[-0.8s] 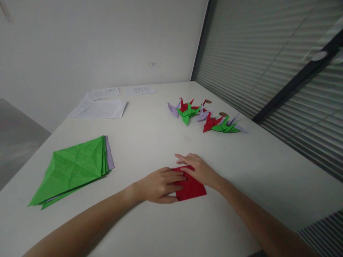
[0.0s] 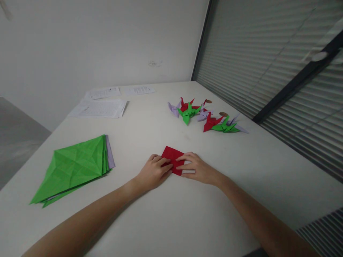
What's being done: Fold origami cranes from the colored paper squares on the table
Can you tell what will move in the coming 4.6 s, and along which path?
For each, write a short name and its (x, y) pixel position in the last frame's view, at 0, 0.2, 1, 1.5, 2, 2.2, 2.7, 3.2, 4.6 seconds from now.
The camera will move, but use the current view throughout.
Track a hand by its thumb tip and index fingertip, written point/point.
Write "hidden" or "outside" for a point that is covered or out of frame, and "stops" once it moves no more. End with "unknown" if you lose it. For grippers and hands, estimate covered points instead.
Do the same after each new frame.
left hand: (172, 171)/(174, 167) (171, 170)/(173, 168) (173, 173)/(172, 170) (173, 178)/(177, 170) (176, 190)/(182, 179) (175, 190)/(181, 179) (175, 188)/(180, 181) (174, 187)/(182, 178) (176, 189)/(183, 180)
right hand: (181, 175)/(176, 171) (181, 174)/(176, 171) (182, 166)/(178, 168) (184, 165)/(183, 167) (185, 156)/(183, 159) stops

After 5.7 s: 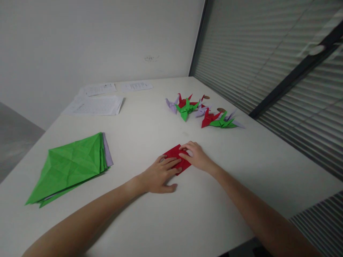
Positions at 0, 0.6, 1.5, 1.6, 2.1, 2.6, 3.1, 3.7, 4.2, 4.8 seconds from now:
left hand: (176, 188)/(182, 171) (177, 187)/(181, 173) (177, 183)/(179, 170) (176, 183)/(178, 171) (176, 183)/(176, 170) (176, 178)/(175, 164) (177, 177)/(174, 156) (173, 175)/(173, 163) (174, 176)/(176, 168) (173, 177)/(178, 168)
right hand: (180, 154)/(180, 152) (187, 148)/(184, 146) (183, 153)/(184, 151) (183, 153)/(184, 151) (184, 156)/(174, 156) (182, 161)/(170, 159) (183, 162)/(170, 158) (183, 164)/(171, 162) (183, 166)/(172, 163) (180, 166)/(171, 161)

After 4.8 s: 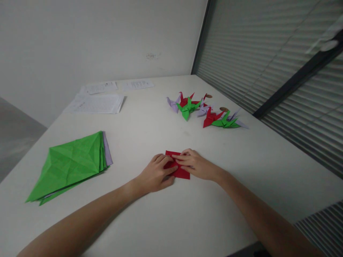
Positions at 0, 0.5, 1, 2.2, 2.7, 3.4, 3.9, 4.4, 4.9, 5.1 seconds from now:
red origami paper: (177, 165) (178, 165) (178, 165) (176, 164) (174, 162) (175, 162) (171, 157) (176, 156) (179, 156) (179, 156)
left hand: (173, 177)/(179, 169) (173, 180)/(179, 164) (174, 181)/(178, 166) (175, 178)/(180, 166) (170, 167)/(174, 163) (176, 177)/(175, 166) (173, 169)/(173, 163) (174, 177)/(178, 164) (176, 183)/(179, 170) (175, 182)/(178, 171)
right hand: (180, 166)/(172, 162) (181, 167)/(173, 163) (187, 175)/(186, 171) (182, 179)/(180, 169) (183, 161)/(181, 162) (183, 160)/(180, 151) (179, 168)/(174, 168) (184, 160)/(181, 163) (187, 153)/(184, 151) (187, 152)/(185, 152)

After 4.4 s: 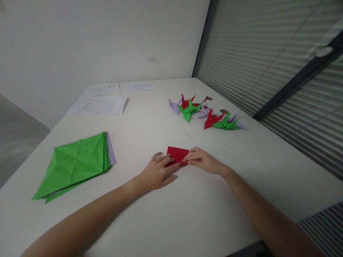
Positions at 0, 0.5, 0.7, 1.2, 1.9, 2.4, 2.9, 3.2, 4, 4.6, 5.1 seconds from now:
red origami paper: (177, 156) (181, 156) (181, 157) (180, 157) (180, 157) (180, 157) (180, 157) (180, 157) (182, 156) (183, 162) (184, 164)
left hand: (176, 177)/(180, 165) (178, 183)/(180, 170) (177, 183)/(180, 172) (177, 184)/(180, 177) (174, 181)/(181, 176) (173, 179)/(183, 175) (181, 183)/(187, 171) (183, 186)/(188, 168) (182, 186)/(186, 170) (181, 183)/(181, 169) (181, 183)/(181, 170)
right hand: (186, 161)/(183, 163) (189, 154)/(186, 152) (189, 153)/(186, 153) (187, 153)/(187, 155) (188, 153)/(187, 156) (187, 153)/(187, 156) (187, 153)/(187, 156) (187, 153)/(187, 155) (194, 149)/(190, 144) (186, 155)/(186, 148) (186, 157)/(188, 153)

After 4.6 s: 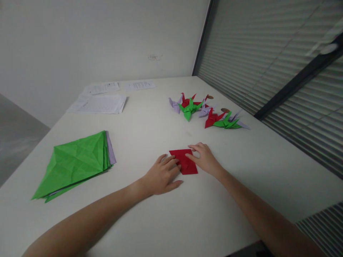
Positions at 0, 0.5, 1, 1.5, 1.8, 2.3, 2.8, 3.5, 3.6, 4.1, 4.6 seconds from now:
red origami paper: (184, 161) (185, 163) (185, 163) (184, 165) (184, 166) (184, 166) (184, 166) (182, 168) stops
right hand: (187, 154)/(186, 147) (187, 156)/(189, 152) (186, 156)/(181, 154) (187, 161)/(177, 160) (187, 162)/(177, 161) (189, 162)/(178, 162) (190, 163)/(179, 162) (186, 167)/(180, 167) (186, 167)/(180, 167) (185, 166)/(180, 166) (189, 173)/(190, 172)

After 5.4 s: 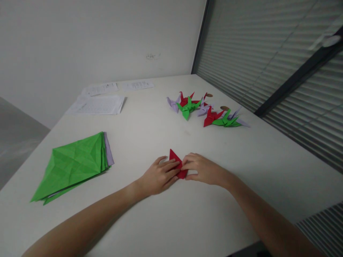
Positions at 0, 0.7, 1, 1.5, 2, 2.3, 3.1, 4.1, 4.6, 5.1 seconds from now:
left hand: (177, 177)/(182, 171) (178, 182)/(184, 171) (177, 182)/(183, 173) (178, 185)/(184, 173) (179, 192)/(185, 174) (179, 192)/(184, 175) (179, 191)/(185, 173) (174, 170)/(175, 154) (179, 181)/(182, 167) (178, 180)/(176, 167)
right hand: (184, 176)/(180, 174) (183, 164)/(186, 168) (182, 163)/(187, 166) (183, 162)/(188, 164) (183, 162)/(188, 163) (183, 162)/(189, 163) (183, 168)/(179, 164) (182, 168)/(178, 154) (183, 165)/(180, 163) (180, 168)/(176, 166)

